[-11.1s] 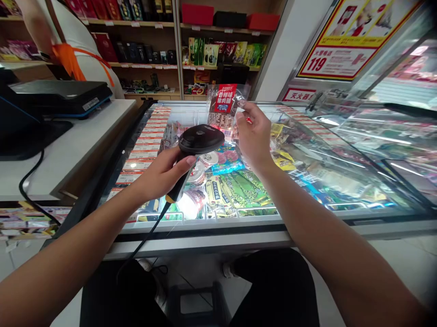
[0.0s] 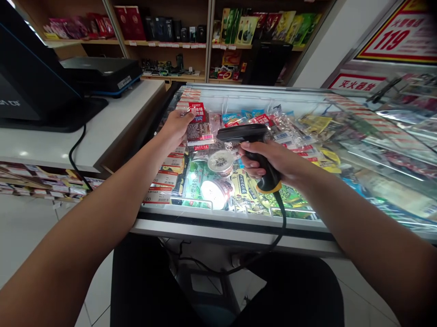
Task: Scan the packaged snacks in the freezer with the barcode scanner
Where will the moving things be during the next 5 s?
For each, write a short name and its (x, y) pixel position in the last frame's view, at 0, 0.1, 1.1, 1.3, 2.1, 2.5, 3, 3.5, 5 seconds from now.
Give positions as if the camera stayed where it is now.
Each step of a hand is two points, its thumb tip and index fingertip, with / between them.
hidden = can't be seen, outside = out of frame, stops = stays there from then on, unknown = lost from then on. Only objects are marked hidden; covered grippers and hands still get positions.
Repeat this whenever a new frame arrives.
black and yellow barcode scanner: (255, 152) (255, 152) (268, 138) (272, 133) (263, 149) (262, 153) (264, 144) (262, 146) (258, 150)
clear snack packet with red label: (199, 126) (198, 126) (182, 135) (182, 135) hidden hidden hidden hidden hidden
clear snack packet with red label: hidden hidden (237, 140) (238, 139) (206, 117) (205, 118) (185, 130) (181, 131) (173, 132)
left hand: (195, 111)/(198, 113) (195, 111)/(197, 112) (233, 160)/(225, 135) (231, 161)/(227, 134) (203, 119)/(204, 102) (201, 118)/(202, 100) (185, 128)/(185, 122) (204, 140)/(178, 122) (215, 148)/(208, 136)
right hand: (238, 145)/(246, 153) (237, 145)/(246, 154) (254, 129)/(247, 132) (259, 121)/(248, 130) (249, 144)/(251, 149) (247, 145)/(252, 151) (253, 133)/(250, 140) (250, 136)/(247, 142) (242, 137)/(248, 148)

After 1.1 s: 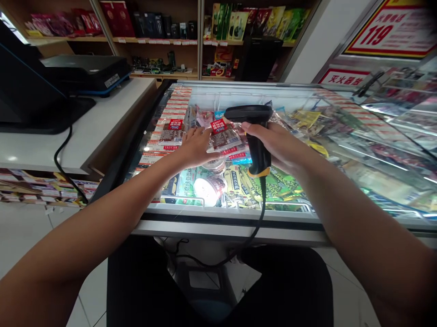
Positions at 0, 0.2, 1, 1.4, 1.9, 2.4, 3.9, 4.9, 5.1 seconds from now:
black and yellow barcode scanner: (255, 134) (258, 128) (249, 144) (248, 149) (251, 139) (249, 141) (245, 146) (252, 142) (252, 141)
clear snack packet with red label: (224, 136) (225, 135) (192, 114) (191, 114) (173, 128) (169, 129) (161, 130) stops
left hand: (224, 156)/(215, 132) (221, 157)/(217, 130) (191, 116)/(191, 99) (190, 115)/(190, 97) (175, 126)/(175, 120) (194, 137)/(168, 121) (205, 145)/(198, 133) (228, 162)/(231, 142) (222, 160)/(224, 142)
right hand: (240, 124)/(235, 128) (244, 116)/(235, 126) (236, 140)/(238, 144) (234, 140)/(239, 146) (239, 129)/(237, 135) (237, 132)/(235, 138) (229, 132)/(236, 144) (237, 133)/(241, 145) (238, 130)/(236, 141)

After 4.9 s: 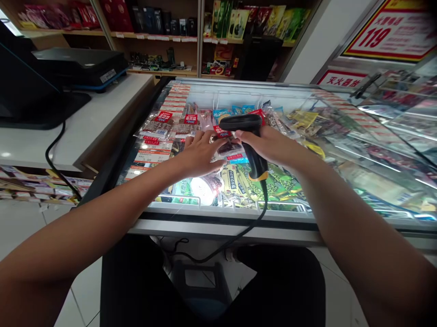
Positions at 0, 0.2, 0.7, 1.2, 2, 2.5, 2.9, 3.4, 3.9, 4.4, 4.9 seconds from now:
black and yellow barcode scanner: (249, 141) (250, 140) (267, 149) (273, 136) (273, 130) (265, 137) (269, 130) (276, 146) (290, 117) (281, 123) (269, 133)
clear snack packet with red label: (227, 144) (220, 141) (219, 137) (221, 135) (192, 126) (188, 126) (188, 126) (188, 126) hidden hidden hidden
clear snack packet with red label: hidden hidden hidden hidden hidden (245, 135) (229, 139) (224, 135) (223, 122) (192, 124) (190, 124)
left hand: (225, 161)/(228, 140) (219, 159)/(222, 140) (215, 152)/(219, 138) (213, 143)/(224, 143) (184, 129)/(186, 135) (210, 153)/(211, 140) (225, 158)/(237, 148) (220, 151)/(230, 146) (215, 121)/(223, 116) (187, 133)/(188, 132) (213, 152)/(217, 143)
right hand: (234, 131)/(238, 143) (236, 128)/(234, 139) (245, 132)/(252, 148) (259, 116)/(257, 136) (262, 112)/(261, 128) (251, 126)/(255, 137) (256, 115)/(252, 129) (255, 130)/(268, 148) (290, 91)/(276, 118) (273, 102)/(268, 129) (257, 122)/(258, 134)

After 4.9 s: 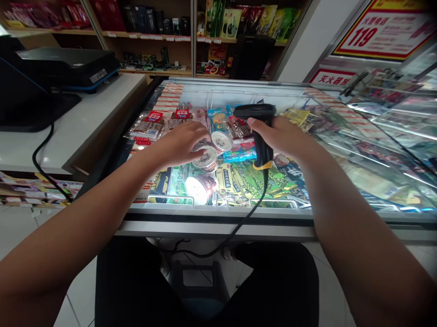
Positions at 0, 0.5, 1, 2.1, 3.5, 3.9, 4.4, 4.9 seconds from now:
black and yellow barcode scanner: (260, 132) (246, 130) (267, 141) (279, 146) (267, 132) (269, 132) (265, 134) (258, 136)
clear snack packet with red label: (240, 131) (225, 134) (226, 132) (225, 131) (151, 122) (152, 124) (146, 125) (146, 125)
left hand: (206, 151)/(210, 142) (228, 176)/(235, 157) (216, 167)/(216, 147) (223, 165)/(221, 149) (147, 113)/(143, 115) (176, 124)/(169, 115) (191, 131)/(186, 124) (232, 171)/(238, 144)
right hand: (247, 120)/(250, 133) (239, 111)/(229, 121) (248, 123)/(253, 142) (255, 129)/(268, 152) (252, 118)/(255, 135) (253, 117)/(256, 134) (252, 122)/(255, 132) (246, 120)/(241, 130)

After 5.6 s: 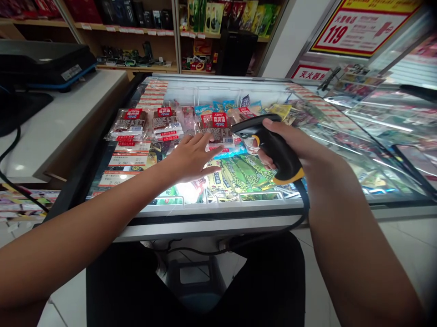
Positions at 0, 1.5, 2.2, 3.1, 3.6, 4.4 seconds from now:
black and yellow barcode scanner: (272, 145) (234, 111) (236, 108) (244, 125) (251, 107) (253, 106)
clear snack packet with red label: (219, 130) (210, 110) (168, 101) (160, 119) hidden hidden
clear snack packet with red label: hidden hidden (206, 121) (205, 122) (188, 105) (134, 123)
left hand: (220, 168)/(224, 148) (224, 122)/(229, 109) (164, 89)/(169, 76) (200, 136)/(209, 122) (191, 102)/(196, 98) (148, 128)/(139, 123)
right hand: (258, 119)/(256, 145) (229, 98)/(230, 110) (229, 89)/(227, 107) (227, 108)/(230, 121) (245, 85)/(241, 108) (246, 86)/(244, 102)

